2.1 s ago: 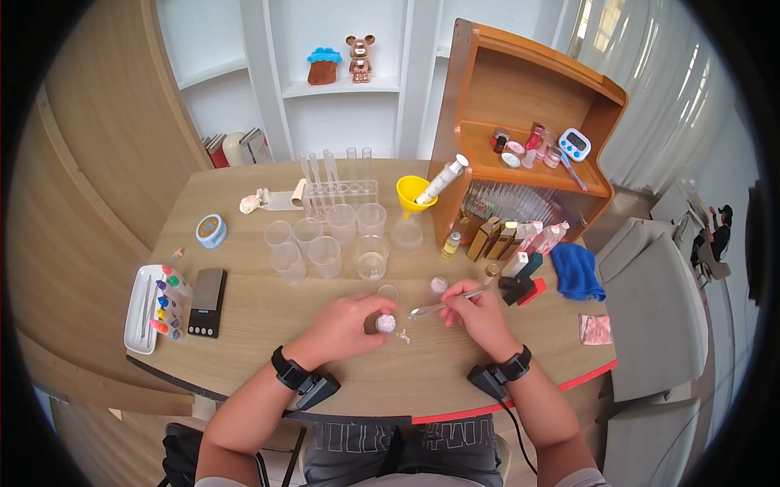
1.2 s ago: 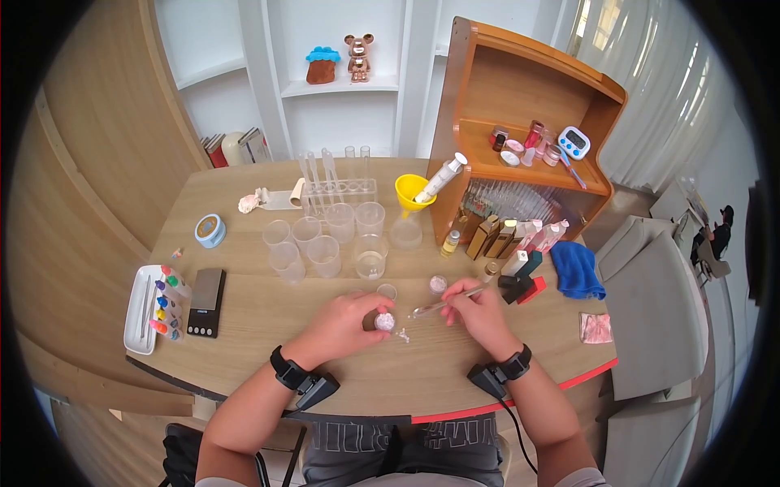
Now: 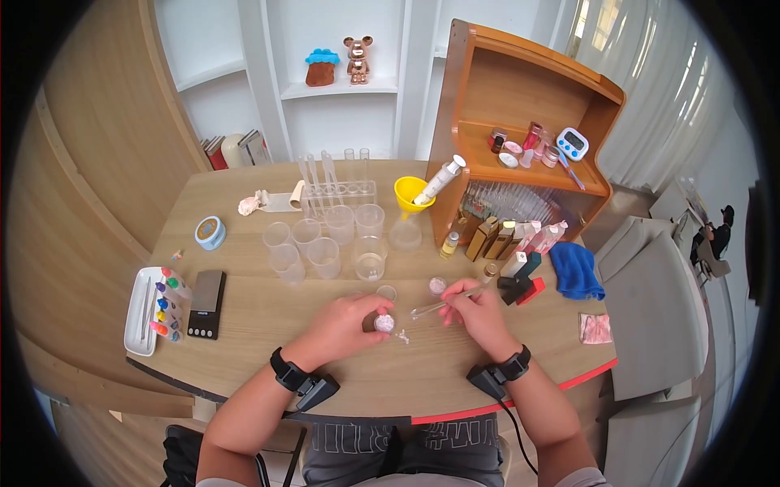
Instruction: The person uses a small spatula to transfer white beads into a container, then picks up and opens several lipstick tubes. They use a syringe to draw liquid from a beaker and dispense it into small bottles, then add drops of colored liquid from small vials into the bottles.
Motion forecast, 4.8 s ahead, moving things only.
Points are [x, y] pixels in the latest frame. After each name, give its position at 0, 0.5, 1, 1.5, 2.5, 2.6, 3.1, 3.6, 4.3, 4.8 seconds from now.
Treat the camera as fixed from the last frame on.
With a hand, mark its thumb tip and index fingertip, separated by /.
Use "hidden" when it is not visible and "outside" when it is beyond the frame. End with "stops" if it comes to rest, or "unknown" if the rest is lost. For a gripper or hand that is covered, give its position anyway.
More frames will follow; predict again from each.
small metal spatula: [448, 301] [449, 301] [446, 303] [452, 300] [452, 301] [453, 301] [431, 309] [455, 298] stops
right hand: [447, 297]/[441, 298] [447, 298]/[441, 298] [447, 297]/[440, 298] [449, 294]/[444, 297] [454, 289]/[447, 297] [454, 288]/[448, 297] [438, 299]/[429, 306] [458, 285]/[452, 295] stops

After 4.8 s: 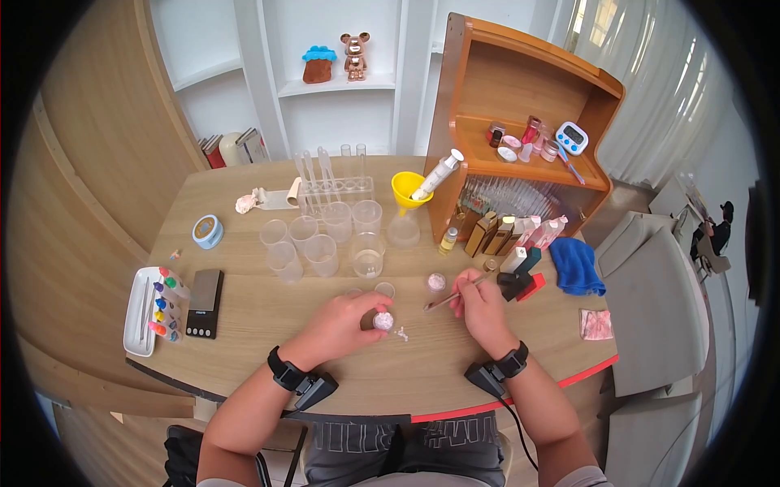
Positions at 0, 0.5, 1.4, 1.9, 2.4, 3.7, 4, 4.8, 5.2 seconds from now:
small metal spatula: [457, 293] [436, 302] [430, 305] [432, 306] [432, 305] [428, 304] [431, 304] [436, 298] [436, 304]
right hand: [461, 280]/[455, 293] [445, 289]/[438, 300] [433, 297]/[423, 304] [428, 306]/[424, 307] [435, 303]/[425, 302] [432, 305]/[419, 303] [434, 304]/[421, 303] [445, 282]/[437, 293] [439, 289]/[436, 300]

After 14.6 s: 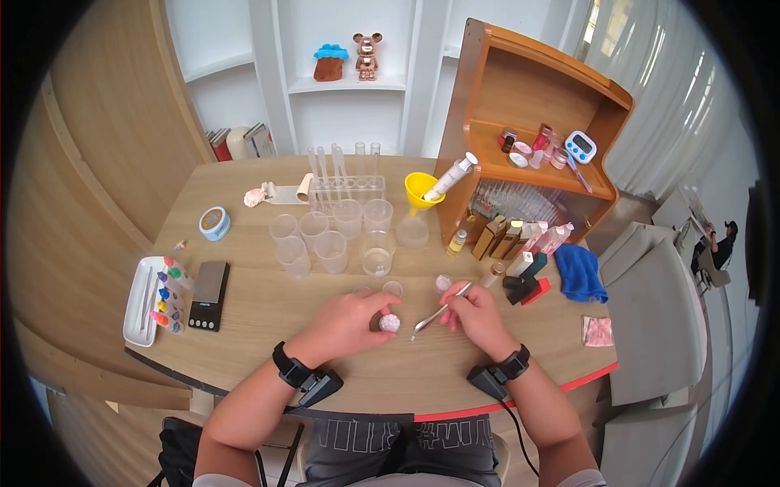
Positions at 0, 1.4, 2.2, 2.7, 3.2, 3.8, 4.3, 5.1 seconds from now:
small metal spatula: [444, 307] [444, 308] [441, 311] [441, 303] [449, 296] [450, 293] [486, 274] [498, 157]
left hand: [388, 334]/[398, 304] [389, 336]/[399, 306] [390, 338]/[399, 304] [387, 335]/[400, 306] [388, 336]/[400, 305] [365, 293]/[363, 288] [371, 291]/[369, 285] [365, 287]/[365, 281]
right hand: [448, 299]/[441, 303] [447, 299]/[441, 302] [445, 302]/[439, 306] [446, 298]/[438, 301] [451, 291]/[444, 293] [453, 288]/[444, 290] [484, 268]/[468, 270] [500, 185]/[509, 157]

